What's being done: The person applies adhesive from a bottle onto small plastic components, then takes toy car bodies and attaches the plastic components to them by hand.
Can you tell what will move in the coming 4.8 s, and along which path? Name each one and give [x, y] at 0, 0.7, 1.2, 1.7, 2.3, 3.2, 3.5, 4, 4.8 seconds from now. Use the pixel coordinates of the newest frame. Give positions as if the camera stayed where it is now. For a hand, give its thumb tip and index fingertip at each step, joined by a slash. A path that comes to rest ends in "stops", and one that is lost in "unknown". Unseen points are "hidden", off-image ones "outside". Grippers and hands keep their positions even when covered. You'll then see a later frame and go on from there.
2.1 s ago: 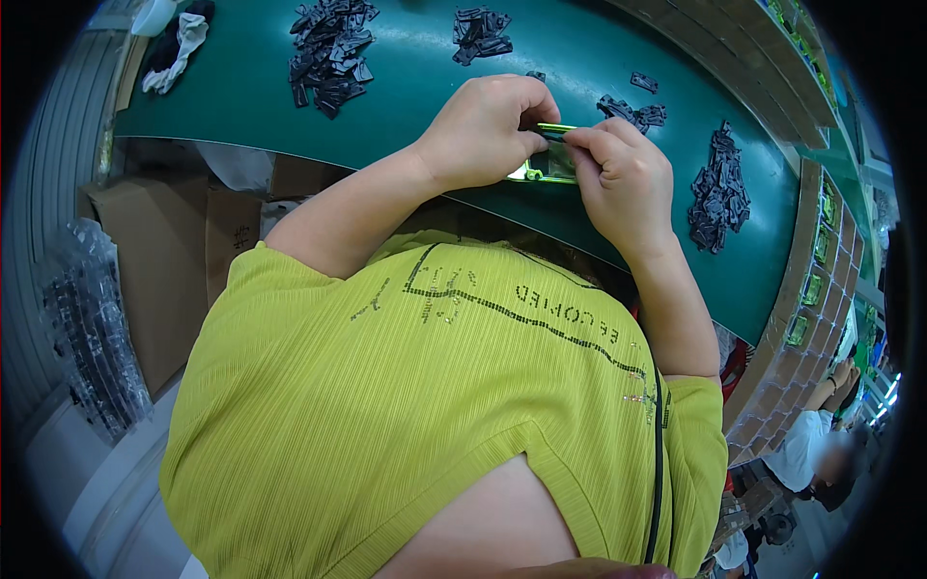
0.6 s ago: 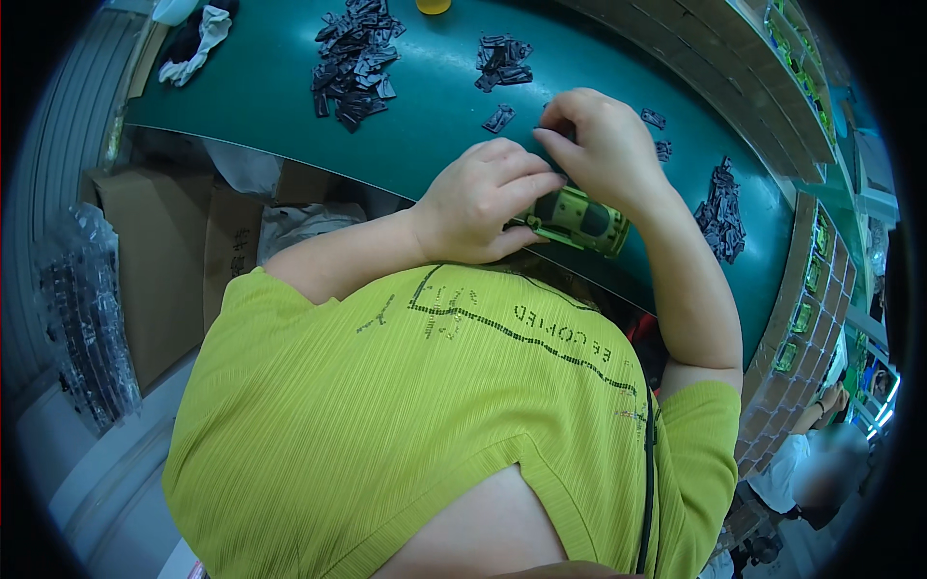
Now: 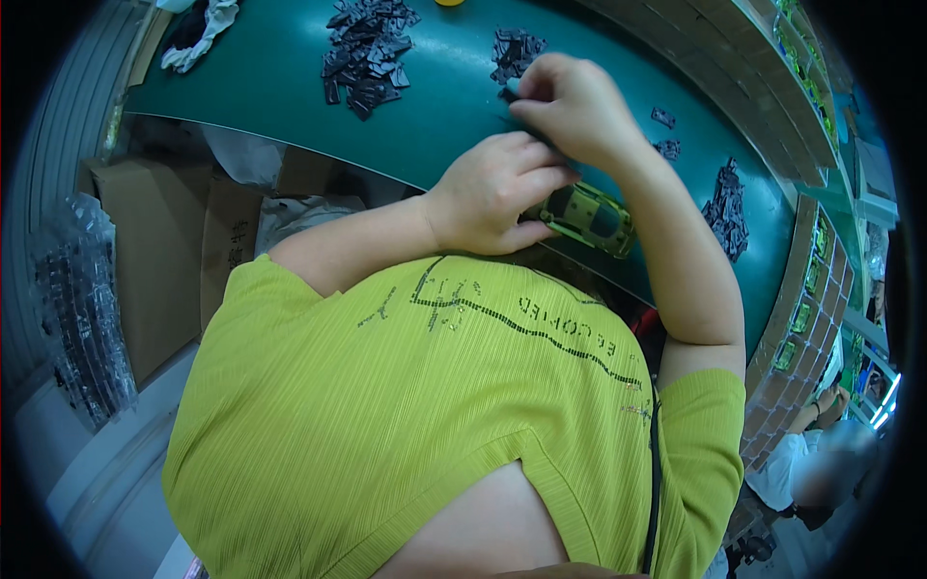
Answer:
lime green toy car body: [577, 213] [572, 194] [571, 194] [574, 190] [577, 193] [631, 181] [647, 201] [647, 191] [648, 206]
small black plastic part: [508, 94] [561, 204] [558, 204] hidden hidden hidden hidden hidden hidden
left hand: [543, 225]/[574, 179] [541, 201]/[580, 164] [540, 201]/[580, 165] [543, 204]/[566, 187] [549, 211]/[551, 204] [615, 205]/[638, 173] [665, 186]/[674, 141] [657, 133]/[662, 124] [656, 121]/[664, 135]
right hand: [526, 110]/[535, 95] [589, 223]/[580, 206] [588, 227]/[582, 215] [588, 224]/[576, 213] [576, 223]/[584, 218] [636, 209]/[644, 196] [670, 174]/[678, 158] [668, 155]/[668, 144] [663, 166]/[667, 153]

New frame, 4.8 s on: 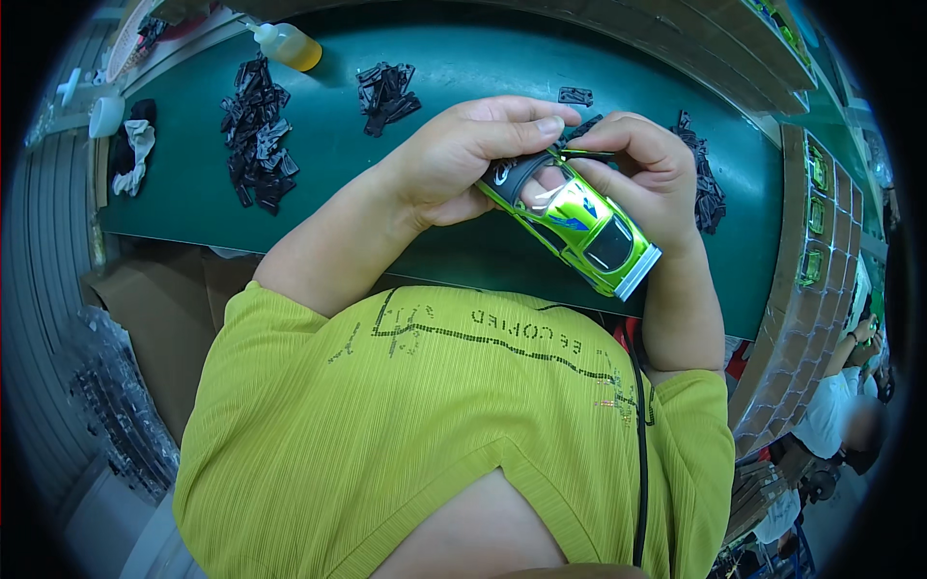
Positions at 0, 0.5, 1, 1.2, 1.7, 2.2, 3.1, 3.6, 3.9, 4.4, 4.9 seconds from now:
lime green toy car body: [571, 217] [549, 111] [545, 99] [552, 100] [559, 109] [543, 138] hidden hidden hidden hidden hidden
lime green toy car body: hidden hidden hidden hidden hidden hidden outside outside outside [531, 132] [497, 201]
left hand: [549, 115]/[578, 120] [502, 65]/[516, 59] [492, 55]/[506, 41] [481, 54]/[508, 39] [494, 64]/[514, 47] [530, 82]/[547, 81] [484, 55]/[490, 36] [531, 80]/[531, 76] [516, 51]/[516, 49] [535, 206]/[518, 94] [472, 201]/[488, 149]
right hand: [579, 163]/[581, 146] [605, 150]/[612, 138] [535, 170]/[544, 157] [530, 166]/[540, 149] [529, 169]/[535, 154] [540, 176]/[568, 66] unknown

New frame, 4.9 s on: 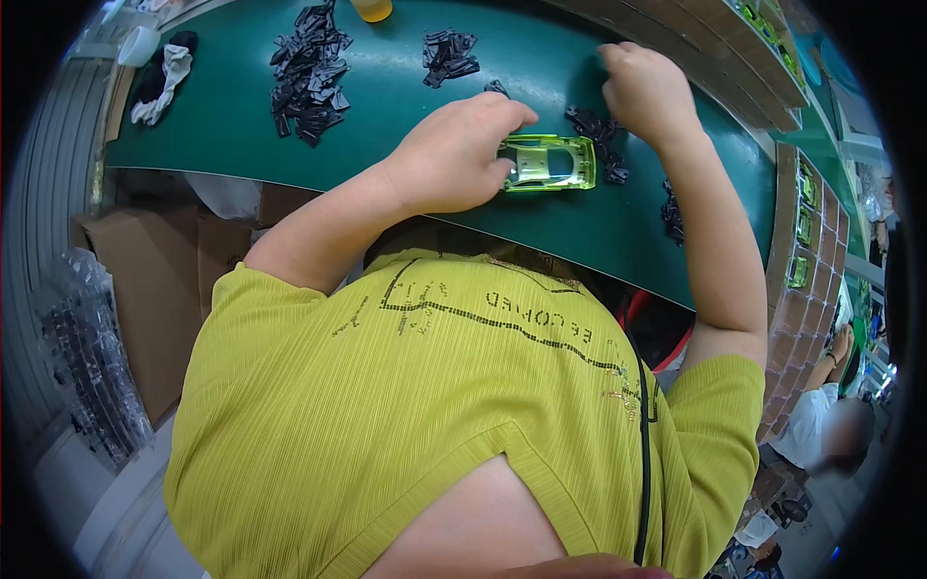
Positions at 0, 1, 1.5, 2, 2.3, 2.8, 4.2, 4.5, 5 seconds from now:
left hand: [510, 163]/[531, 118] [505, 143]/[513, 126] [511, 146]/[514, 129] [516, 137]/[514, 125] [517, 155]/[509, 144] [524, 206]/[520, 139] [508, 184]/[535, 134] [512, 188]/[515, 165] [505, 183]/[508, 178]
right hand: [620, 75]/[609, 58] [546, 150]/[545, 142] [549, 145]/[550, 141] [551, 138]/[558, 138] [554, 153]/[557, 150] [529, 116]/[540, 106] [552, 195]/[533, 179] [550, 190]/[532, 176] [535, 192]/[520, 150]

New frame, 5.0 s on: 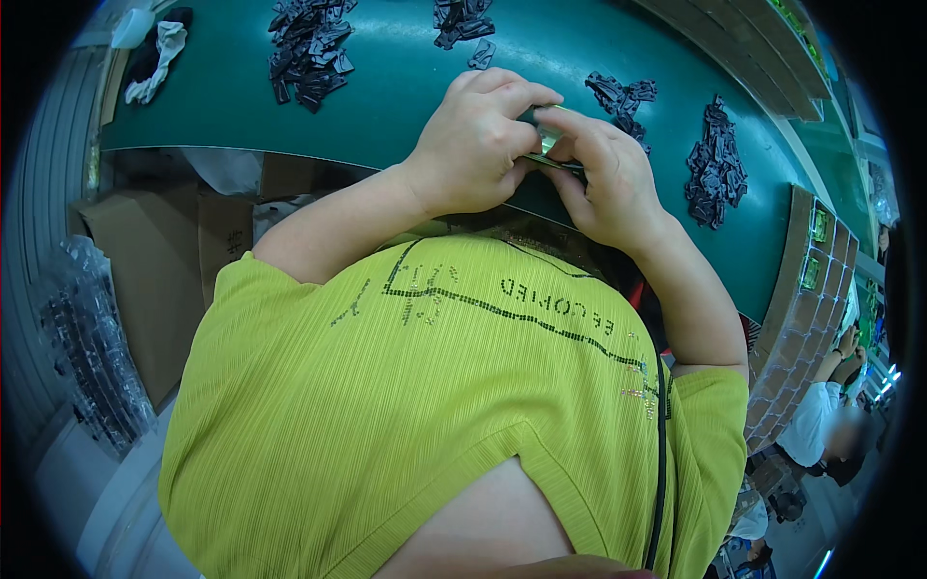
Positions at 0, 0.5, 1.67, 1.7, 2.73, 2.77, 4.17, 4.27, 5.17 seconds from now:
lime green toy car body: [550, 145] [557, 134] [621, 142] [620, 141] [622, 149] [620, 150] [606, 45] [606, 41] [623, 50]
left hand: [523, 156]/[526, 150] [534, 152]/[540, 139] [625, 92]/[626, 72] [621, 86]/[622, 72] [620, 94]/[615, 75] [619, 94]/[614, 74] [561, 2]/outside [559, 1]/outside [573, 3]/outside
right hand: [554, 167]/[541, 121] [570, 164]/[556, 98] [630, 100]/[633, 87] [628, 99]/[630, 86] [634, 99]/[632, 88] [631, 99]/[630, 89] [587, 94]/[595, 80] [587, 88]/[595, 77] [624, 87]/[589, 89]

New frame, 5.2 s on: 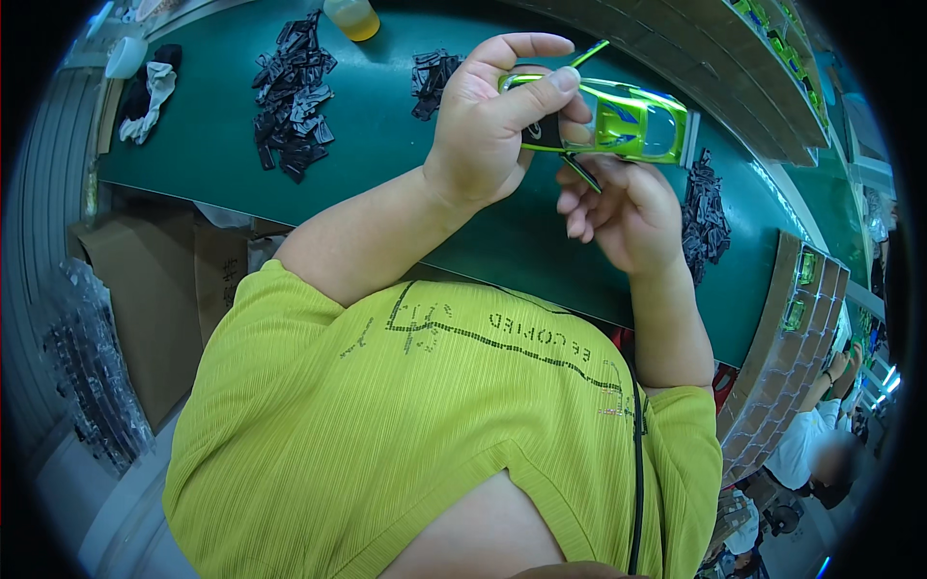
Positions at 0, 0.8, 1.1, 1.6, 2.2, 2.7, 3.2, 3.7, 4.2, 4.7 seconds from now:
lime green toy car body: [605, 119] [617, 146] [610, 129] [584, 134] [595, 128] outside hidden hidden hidden hidden
lime green toy car body: hidden hidden hidden hidden outside outside outside [582, 126] [525, 201] [528, 200]
left hand: [554, 73]/[559, 46] [584, 111]/[583, 61] [568, 86]/[570, 58] [567, 82]/[572, 81] [539, 51]/[561, 56] [528, 47]/[549, 44] [542, 51]/[553, 52] [582, 194]/[584, 70] [503, 225]/[523, 162] [488, 180]/[495, 161]
right hand: [605, 157]/[569, 158] [596, 167]/[588, 208] [588, 161]/[578, 194] [573, 177]/[615, 108] [643, 152]/[643, 122] outside outside [592, 137]/[587, 99] [585, 154]/[604, 144] [598, 167]/[597, 157]

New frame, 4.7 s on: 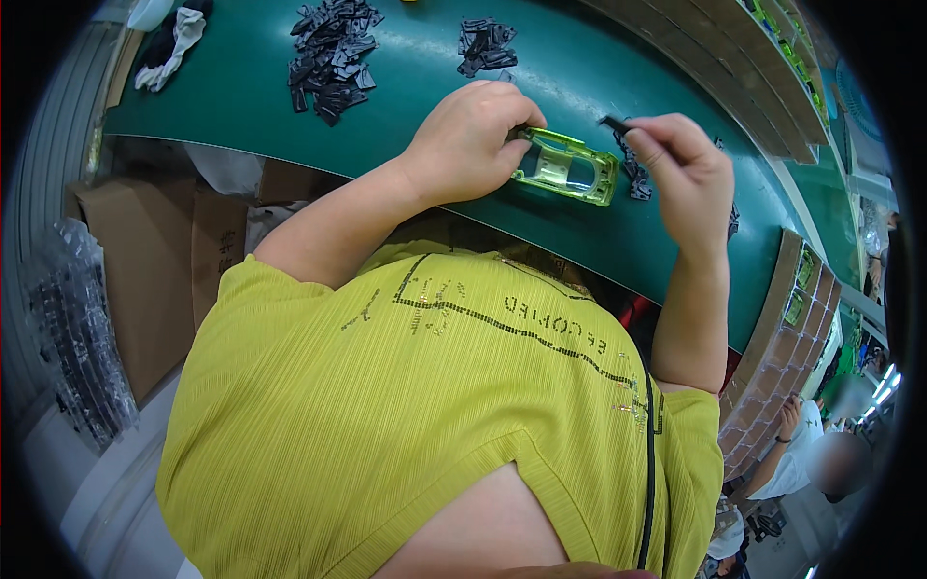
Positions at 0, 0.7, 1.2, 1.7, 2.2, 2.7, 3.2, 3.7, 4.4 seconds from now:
small black plastic part: [617, 126] [552, 139] [553, 137] hidden hidden hidden hidden hidden hidden
small black plastic part: hidden hidden hidden hidden hidden [502, 81] [526, 93] [527, 113] [557, 178]
left hand: [522, 142]/[531, 124] [531, 138]/[539, 124] [535, 137]/[542, 123] [536, 137]/[540, 121] [537, 140]/[535, 131] [540, 194]/[548, 131] [537, 208]/[548, 145] [539, 205]/[549, 143] [540, 181]/[560, 126]
right hand: [629, 136]/[628, 127] [574, 151]/[574, 147] [568, 148]/[574, 148] [574, 149]/[581, 144] [575, 158]/[580, 153] [571, 135]/[581, 131] [526, 93]/[546, 86] [532, 125]/[551, 111] [589, 186]/[584, 165]

